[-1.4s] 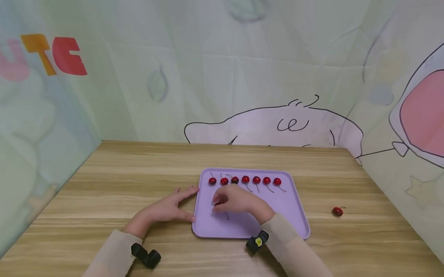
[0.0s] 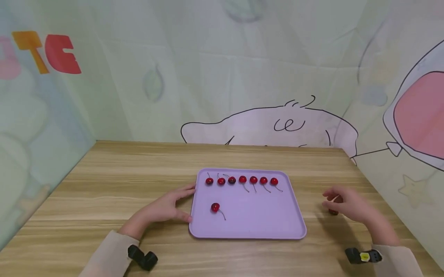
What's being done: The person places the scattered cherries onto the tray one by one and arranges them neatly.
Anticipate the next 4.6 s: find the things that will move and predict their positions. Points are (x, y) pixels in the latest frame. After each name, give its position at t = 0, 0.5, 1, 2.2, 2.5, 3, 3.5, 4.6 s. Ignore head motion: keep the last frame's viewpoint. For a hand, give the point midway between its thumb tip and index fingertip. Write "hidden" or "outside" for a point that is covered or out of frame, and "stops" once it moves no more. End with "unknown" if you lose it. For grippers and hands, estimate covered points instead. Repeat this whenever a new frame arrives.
red cherry with stem: (333, 211) (333, 210) (333, 208) (301, 184) (286, 182) (257, 185) (238, 196) (230, 206)
right hand: (312, 199) (320, 207) (318, 208) (287, 185) (273, 183) (244, 187) (226, 198) (220, 206)

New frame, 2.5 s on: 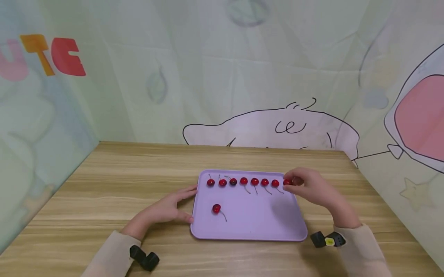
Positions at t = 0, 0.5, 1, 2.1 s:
red cherry with stem: (287, 183) (258, 186) (239, 197) (232, 207)
right hand: (274, 184) (246, 188) (227, 199) (221, 207)

